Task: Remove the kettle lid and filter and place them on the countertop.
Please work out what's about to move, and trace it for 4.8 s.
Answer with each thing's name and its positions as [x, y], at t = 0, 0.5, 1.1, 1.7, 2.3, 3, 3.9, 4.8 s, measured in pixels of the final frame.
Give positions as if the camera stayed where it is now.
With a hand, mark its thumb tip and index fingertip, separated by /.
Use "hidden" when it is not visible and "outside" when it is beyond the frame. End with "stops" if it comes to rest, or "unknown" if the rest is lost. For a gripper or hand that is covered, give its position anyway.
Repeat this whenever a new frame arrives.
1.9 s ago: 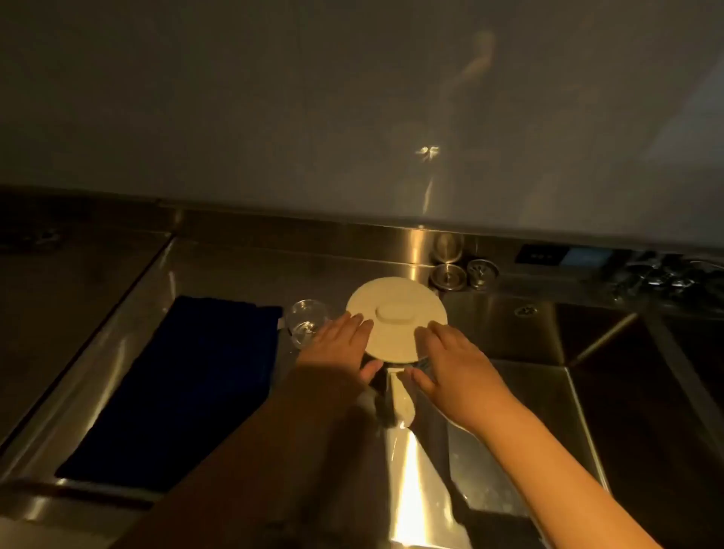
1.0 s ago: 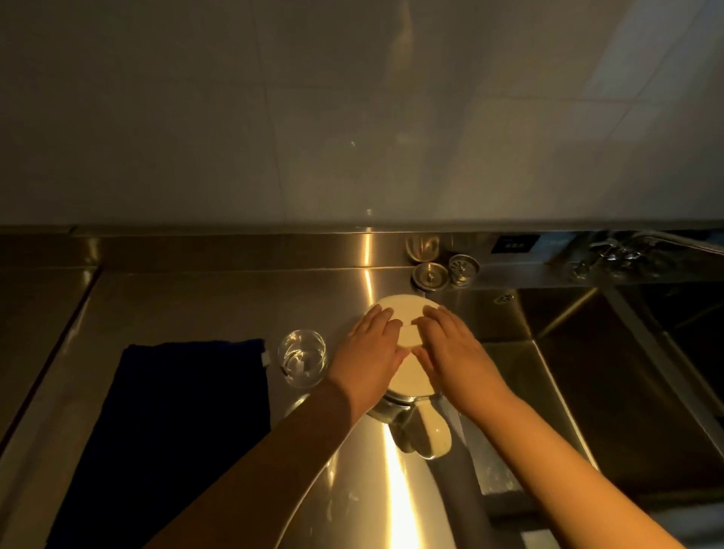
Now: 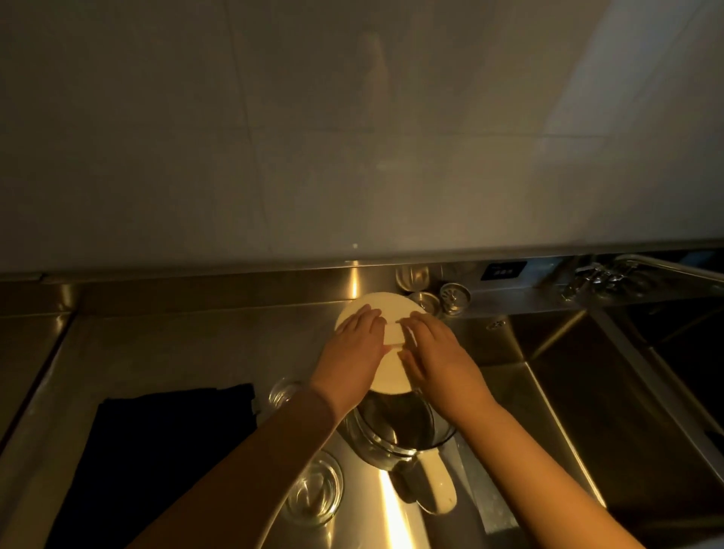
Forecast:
round cream kettle lid: [384, 340] [371, 303] [363, 322] [358, 335] stops
glass kettle with cream handle and base: [398, 417] [398, 417] [398, 417] [398, 417] [398, 417] [398, 417] [409, 416] [433, 431]
left hand: [390, 336]/[387, 303] [374, 301]/[368, 273] [365, 322]/[360, 300] [357, 338]/[355, 320] [364, 323]/[365, 299] [419, 461]/[415, 433] [436, 468]/[446, 451] [452, 448]/[485, 406]
right hand: [401, 353]/[401, 318] [385, 314]/[379, 281] [390, 334]/[373, 319] [383, 358]/[372, 330] [388, 345]/[382, 327] [421, 473]/[418, 424] [451, 528]/[455, 469] [492, 477]/[501, 438]

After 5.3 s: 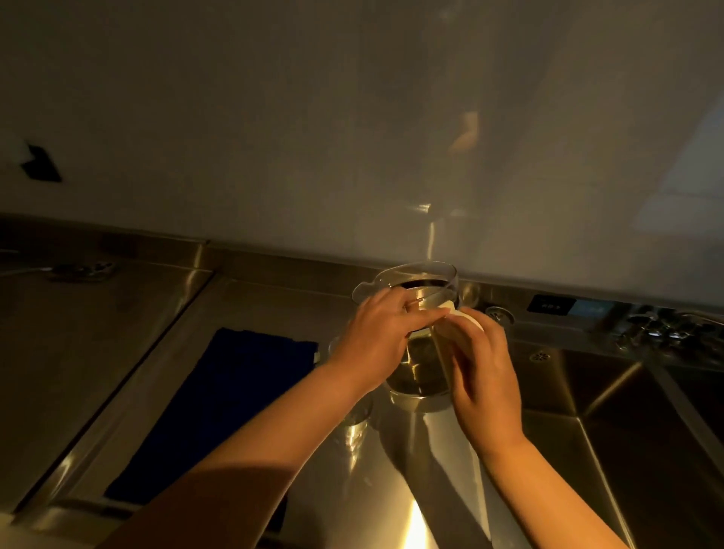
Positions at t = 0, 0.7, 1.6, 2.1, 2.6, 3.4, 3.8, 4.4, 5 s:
glass kettle with cream handle and base: [416, 337] [235, 335] [230, 386] [223, 380] [212, 375] [221, 385] [214, 382] [211, 377] [212, 370]
left hand: [404, 330]/[445, 300] [219, 325]/[245, 300] [222, 366]/[248, 350] [232, 372]/[254, 335] [230, 357]/[255, 327] [214, 386]/[247, 346] [223, 352]/[242, 318] [210, 358]/[227, 320] [208, 350]/[231, 325]
right hand: [446, 357]/[451, 307] [246, 343]/[236, 300] [238, 401]/[234, 355] [227, 370]/[243, 336] [222, 366]/[226, 334] [230, 380]/[237, 342] [204, 352]/[220, 327] [209, 362]/[240, 325] [201, 420]/[267, 331]

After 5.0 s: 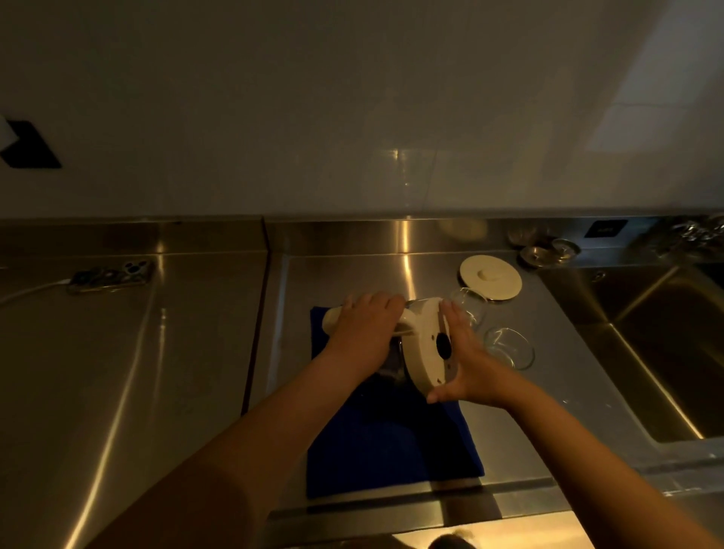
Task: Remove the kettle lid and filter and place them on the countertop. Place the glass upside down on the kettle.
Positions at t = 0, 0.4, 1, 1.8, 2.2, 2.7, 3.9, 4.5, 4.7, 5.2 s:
glass kettle with cream handle and base: [390, 349] [390, 344] [385, 324] [393, 298] [389, 303] [399, 301] stops
clear drinking glass: [507, 351] [507, 351] [507, 351] [507, 351] [507, 351] [507, 351] [514, 355] [511, 340] [503, 336] [464, 349]
left hand: [391, 328]/[405, 298] [379, 317]/[388, 305] [366, 296]/[377, 273] [358, 288]/[362, 273] [353, 293]/[358, 284] [391, 293]/[389, 262] [531, 370]/[496, 317] [528, 365]/[492, 313] [525, 361]/[489, 308] [471, 371]/[471, 310]
right hand: [420, 398]/[446, 297] [414, 386]/[425, 287] [412, 341]/[390, 254] [409, 306]/[375, 240] [401, 311]/[369, 249] [416, 308]/[403, 265] [510, 346]/[491, 325] [534, 377]/[490, 320] [506, 380]/[481, 315] [458, 378]/[446, 329]

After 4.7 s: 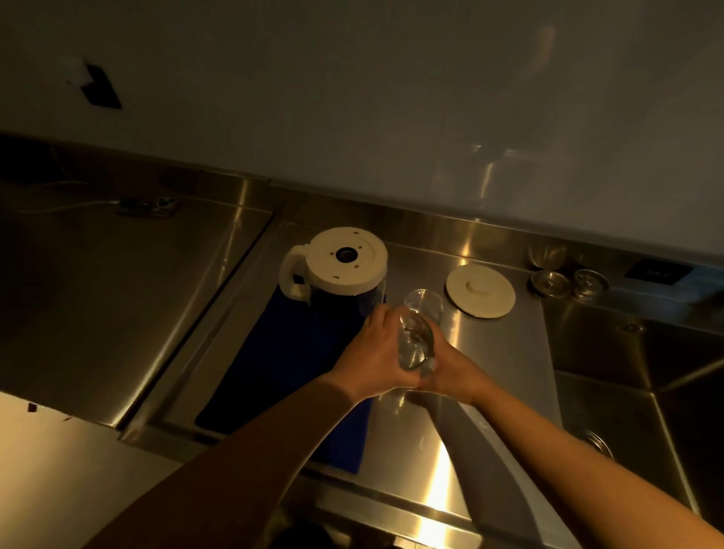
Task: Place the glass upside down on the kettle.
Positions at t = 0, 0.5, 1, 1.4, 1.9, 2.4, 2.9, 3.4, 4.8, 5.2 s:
round cream kettle lid: [480, 291] [480, 291] [480, 291] [480, 291] [480, 291] [480, 291] [480, 291] [480, 291] [486, 295] [469, 247]
clear drinking glass: [414, 342] [363, 340] [329, 340] [314, 338] [310, 341] [313, 350] stops
clear glass filter cup: [422, 307] [422, 307] [422, 307] [422, 307] [422, 307] [422, 307] [422, 307] [422, 307] [429, 314] [403, 289]
left hand: [426, 374]/[412, 310] [361, 364]/[383, 304] [311, 357]/[330, 315] [300, 359]/[320, 306] [300, 351]/[316, 301] [300, 352]/[318, 310] [356, 344]/[371, 306] [439, 316]/[439, 281] [442, 332]/[437, 310] [419, 307]/[421, 261]
right hand: [398, 387]/[404, 316] [344, 366]/[354, 316] [310, 360]/[325, 317] [286, 357]/[308, 308] [285, 357]/[306, 315] [293, 367]/[306, 325] [346, 352]/[360, 326] [461, 333]/[470, 314] [490, 323]/[486, 283] [467, 260]/[470, 235]

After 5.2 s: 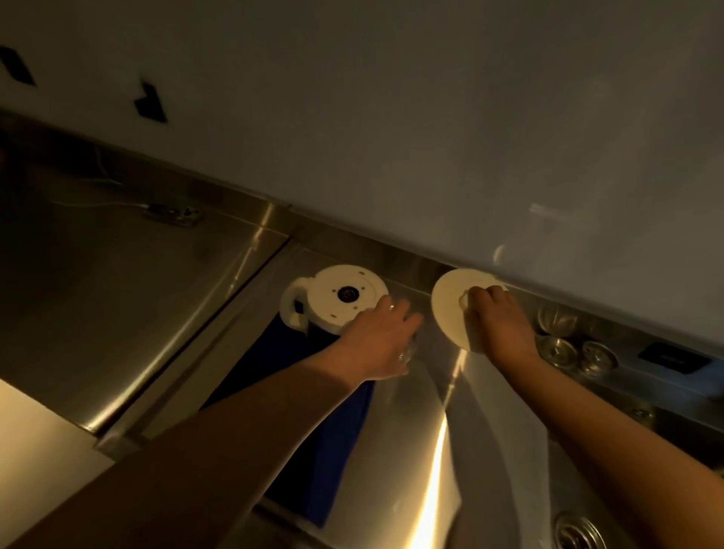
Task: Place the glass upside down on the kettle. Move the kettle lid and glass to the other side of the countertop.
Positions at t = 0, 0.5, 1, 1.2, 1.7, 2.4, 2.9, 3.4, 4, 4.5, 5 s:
round cream kettle lid: [472, 308] [276, 267] [13, 308] outside outside outside outside outside outside stops
clear glass filter cup: [398, 342] [201, 323] outside outside outside outside outside outside outside outside hidden
left hand: [412, 364]/[420, 316] [211, 355]/[218, 281] outside outside outside outside outside outside outside outside outside
right hand: [469, 321]/[475, 295] [280, 300]/[280, 250] [9, 320]/[12, 286] outside outside outside outside outside outside outside outside

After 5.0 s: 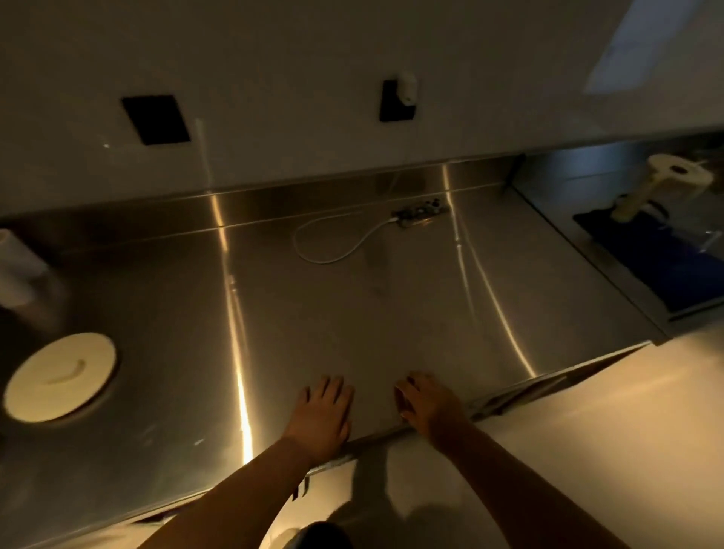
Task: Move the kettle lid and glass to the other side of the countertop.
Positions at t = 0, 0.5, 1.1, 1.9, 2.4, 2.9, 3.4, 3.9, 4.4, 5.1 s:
clear drinking glass: hidden [692, 236] [692, 236] [692, 236] [692, 236] [700, 235] [697, 236] [672, 248] [660, 257] [661, 252]
left hand: [350, 421]/[351, 387] [499, 351]/[487, 350] [630, 296]/[625, 275] [686, 287]/[659, 289] [699, 261]/[675, 240] [714, 232]/[704, 210] [710, 237]/[707, 211] [673, 256]/[681, 217] [661, 262]/[662, 230] [668, 258]/[664, 225]
right hand: [405, 434]/[407, 408] [526, 339]/[520, 322] [651, 296]/[640, 288] outside/[703, 268] outside/[720, 261] [722, 239]/[708, 218] [708, 237]/[695, 219] [685, 257]/[673, 228] [676, 259]/[665, 233] [684, 260]/[667, 228]

